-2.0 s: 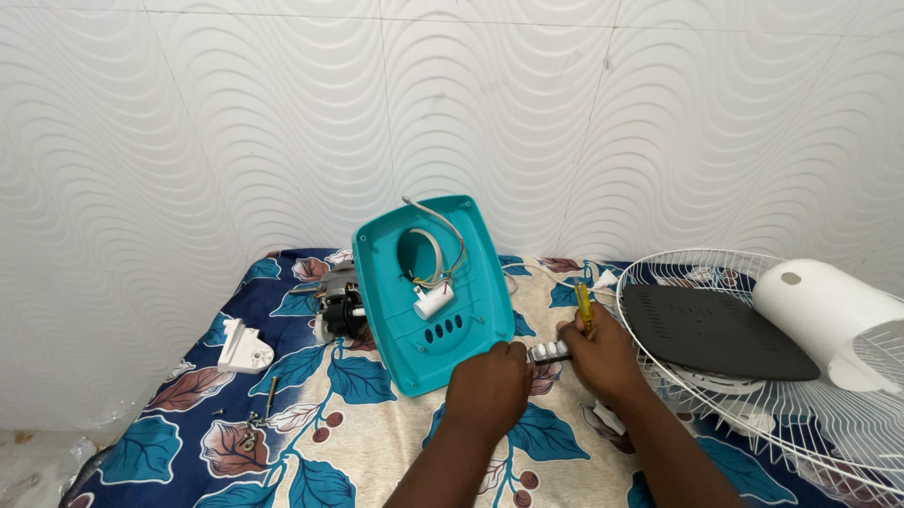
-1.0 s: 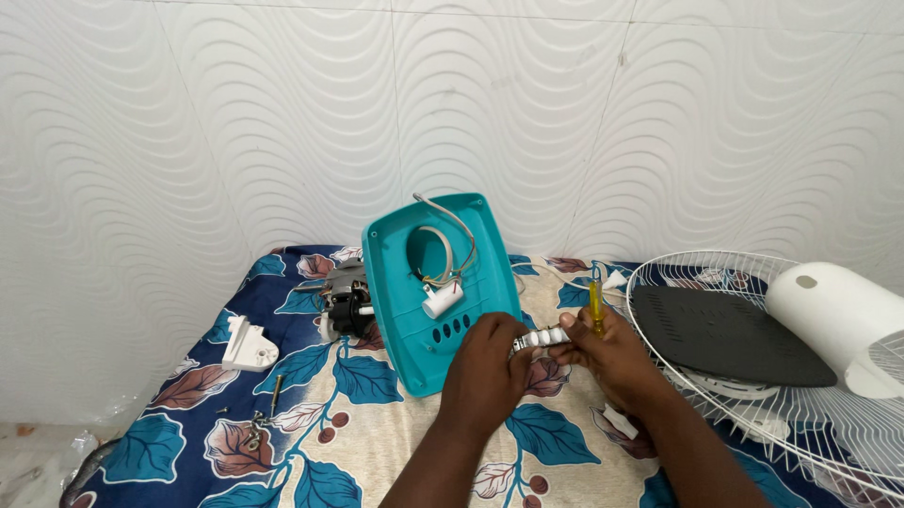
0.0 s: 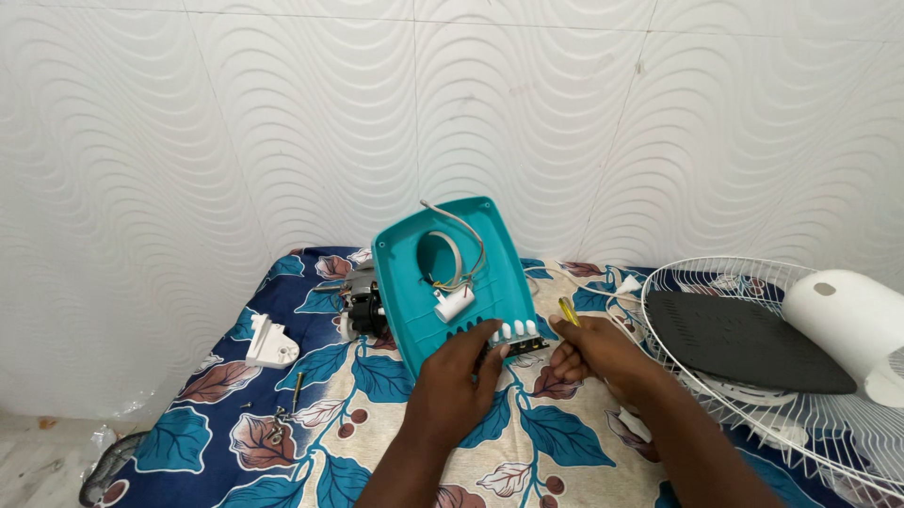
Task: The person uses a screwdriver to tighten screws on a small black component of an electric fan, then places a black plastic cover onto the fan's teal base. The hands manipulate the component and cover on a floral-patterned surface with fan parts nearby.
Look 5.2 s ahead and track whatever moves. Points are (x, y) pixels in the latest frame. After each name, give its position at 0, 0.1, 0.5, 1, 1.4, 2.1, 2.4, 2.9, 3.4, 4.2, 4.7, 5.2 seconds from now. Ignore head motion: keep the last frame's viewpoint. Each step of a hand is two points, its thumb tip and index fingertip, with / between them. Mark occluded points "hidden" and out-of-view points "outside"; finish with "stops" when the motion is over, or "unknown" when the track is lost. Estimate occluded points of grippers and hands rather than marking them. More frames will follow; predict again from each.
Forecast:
black switch block with white buttons: (520, 340) (518, 339) (520, 336) (518, 335) (509, 329) (505, 319) (502, 322) (497, 322) (493, 321) (484, 325) stops
yellow-handled screwdriver: (569, 313) (569, 311) (577, 310) (565, 304) (573, 296) (570, 298) (563, 301) (558, 304) (550, 312) (522, 326) (516, 331) (515, 324)
left hand: (502, 351)/(496, 327) (501, 349)/(495, 324) (502, 345)/(497, 324) (499, 344)/(496, 319) (504, 358)/(485, 316) (489, 348)/(476, 325) (460, 335)/(453, 321) (435, 322)/(426, 289) (451, 347)/(429, 302) (457, 354)/(433, 305) (476, 358)/(467, 325) (470, 355)/(461, 330)
right hand: (558, 319)/(556, 345) (554, 322)/(555, 349) (555, 313)/(563, 346) (535, 307)/(537, 328) (541, 305)/(555, 318) (521, 317)/(548, 318) (514, 325)/(548, 321) (507, 328)/(537, 325) (497, 332)/(511, 314) (483, 342)/(492, 311) (481, 349)/(485, 315) (487, 355)/(491, 312)

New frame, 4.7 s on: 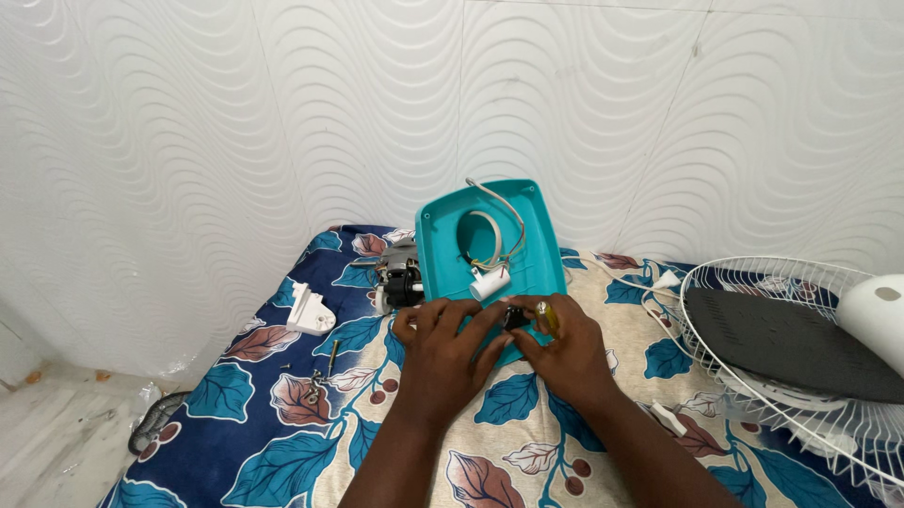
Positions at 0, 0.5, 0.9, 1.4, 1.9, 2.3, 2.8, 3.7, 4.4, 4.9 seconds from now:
yellow-handled screwdriver: (548, 317) (547, 310) (562, 304) (565, 308) (568, 308) (570, 310) (562, 320) (563, 312) stops
left hand: (508, 340)/(500, 307) (501, 337)/(493, 311) (499, 337)/(489, 312) (490, 333)/(490, 314) (508, 343)/(487, 308) (499, 337)/(485, 313) (496, 336)/(486, 313) (492, 344)/(480, 322) (492, 350)/(481, 327) (492, 350)/(480, 332)
right hand: (511, 333)/(517, 300) (517, 339)/(524, 298) (532, 324)/(536, 298) (532, 326)/(541, 297) (529, 328)/(540, 298) (533, 327)/(551, 308) (529, 329)/(558, 321) (533, 327)/(554, 318) (527, 323)/(544, 317) (526, 320)/(547, 314)

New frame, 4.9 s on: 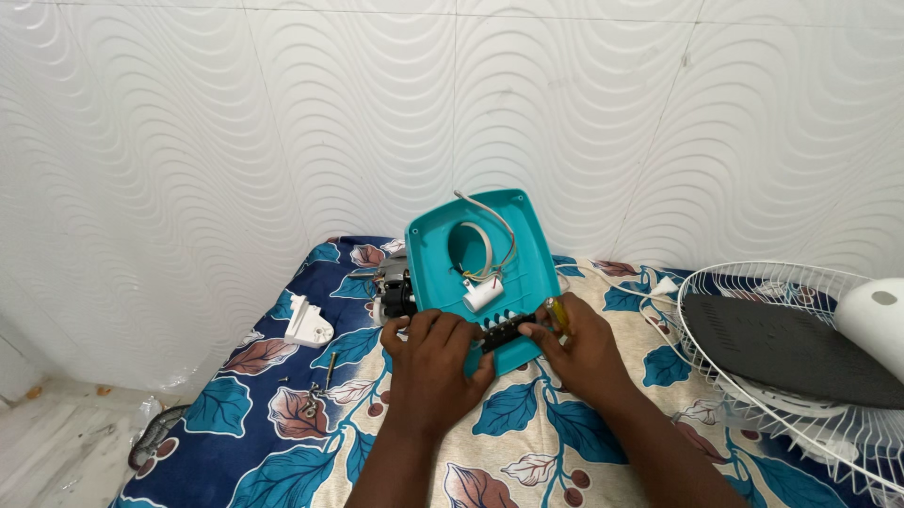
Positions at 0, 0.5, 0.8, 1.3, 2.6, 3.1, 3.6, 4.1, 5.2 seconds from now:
yellow-handled screwdriver: (558, 315) (554, 315) (554, 316) (550, 313) (549, 310) (549, 306) (541, 309) (546, 309) (533, 323)
left hand: (489, 358)/(476, 340) (487, 356)/(477, 337) (485, 353)/(473, 336) (480, 350)/(467, 334) (489, 349)/(474, 331) (490, 344)/(479, 335) (489, 346)/(477, 338) (490, 348)/(477, 333) (488, 344)/(482, 319)
right hand: (522, 327)/(543, 321) (520, 328)/(544, 317) (520, 326)/(543, 310) (526, 329)/(540, 312) (523, 323)/(544, 311) (523, 321)/(542, 310) (524, 323)/(540, 317) (530, 324)/(544, 316) (544, 329)/(530, 307)

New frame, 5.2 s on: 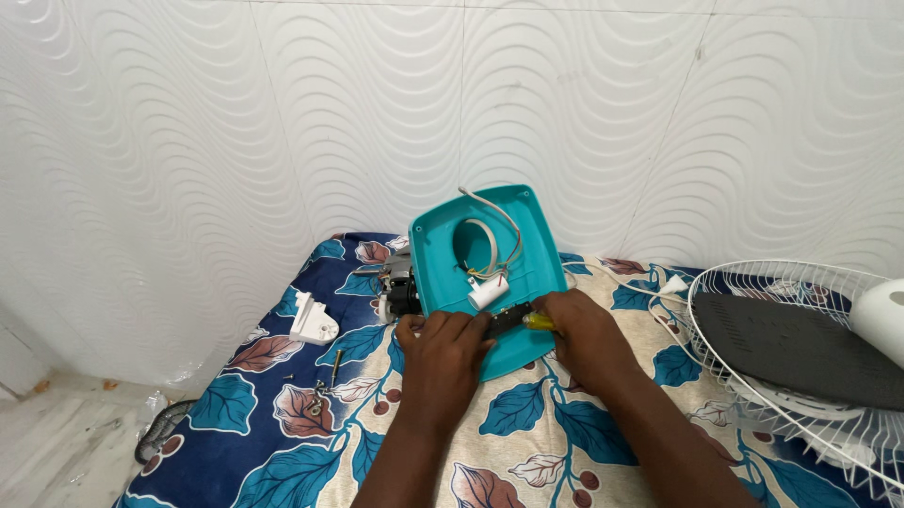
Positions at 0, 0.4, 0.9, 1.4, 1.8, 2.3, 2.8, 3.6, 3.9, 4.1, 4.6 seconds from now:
yellow-handled screwdriver: (540, 322) (560, 305) (573, 296) (570, 297) (558, 309) (548, 307) (551, 302) (557, 304) stops
right hand: (550, 328)/(536, 306) (536, 316)/(553, 308) (541, 308)/(554, 311) (545, 303)/(554, 306) (520, 318)/(536, 331) (522, 308)/(532, 343) (528, 310)/(528, 332) (535, 314)/(528, 318) stops

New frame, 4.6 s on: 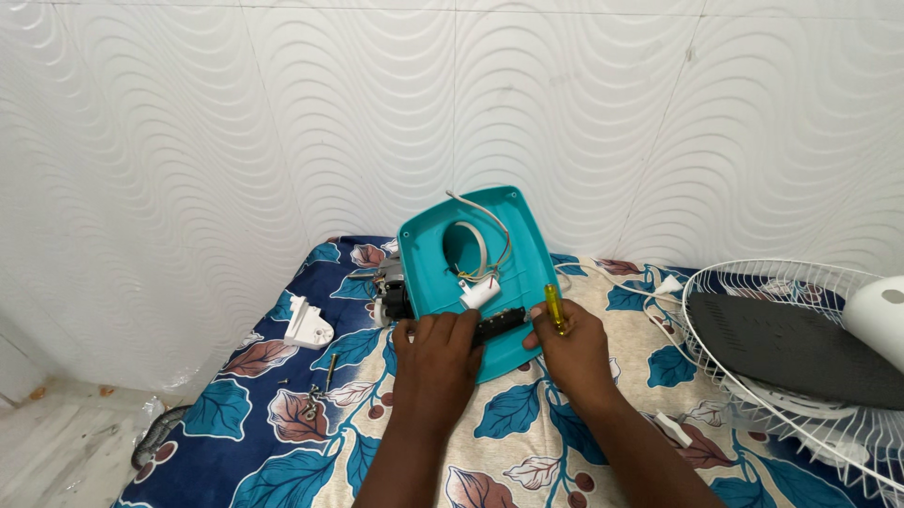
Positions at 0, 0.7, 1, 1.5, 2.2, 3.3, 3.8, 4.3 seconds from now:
left hand: (482, 352)/(475, 319) (488, 354)/(476, 322) (475, 348)/(476, 325) (469, 341)/(457, 335) stops

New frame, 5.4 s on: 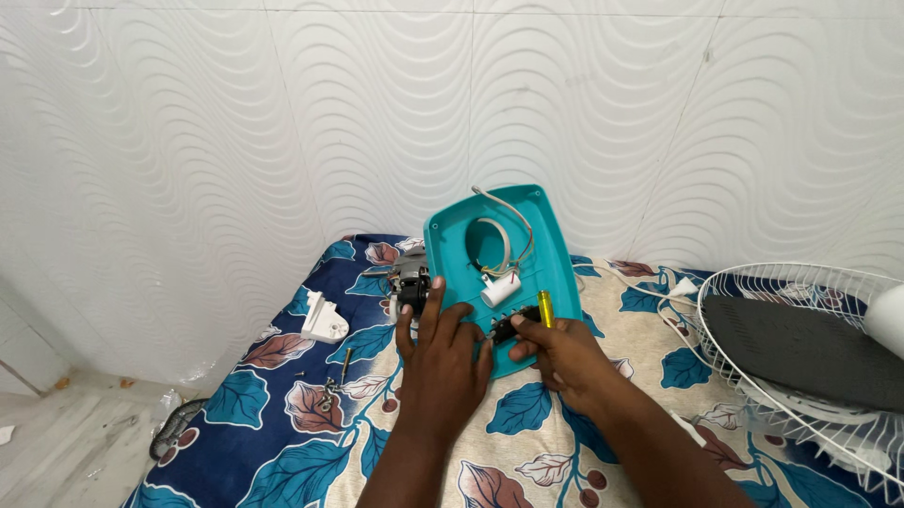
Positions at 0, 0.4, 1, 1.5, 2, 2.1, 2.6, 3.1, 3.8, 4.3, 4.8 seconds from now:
yellow-handled screwdriver: (547, 310) (546, 311) (545, 312) (562, 307) (577, 307) (577, 307) (566, 309) (566, 311) (550, 314) (533, 328) (536, 325)
left hand: (489, 342)/(478, 338) (499, 344)/(480, 341) (497, 346)/(482, 338) (497, 347)/(483, 329) (497, 347)/(483, 328) (497, 346)/(484, 330) (496, 349)/(483, 330) (482, 339)/(476, 319) (349, 347)/(348, 334) (322, 363)/(324, 355) (318, 374)/(330, 367)
right hand: (518, 319)/(523, 336) (518, 318)/(521, 334) (516, 317)/(520, 333) (539, 313)/(540, 331) (548, 315)/(546, 319) (548, 316)/(547, 319) (534, 315)/(537, 327) (534, 309)/(535, 323) (525, 311)/(541, 319) (507, 329)/(518, 336) (510, 327)/(518, 331)

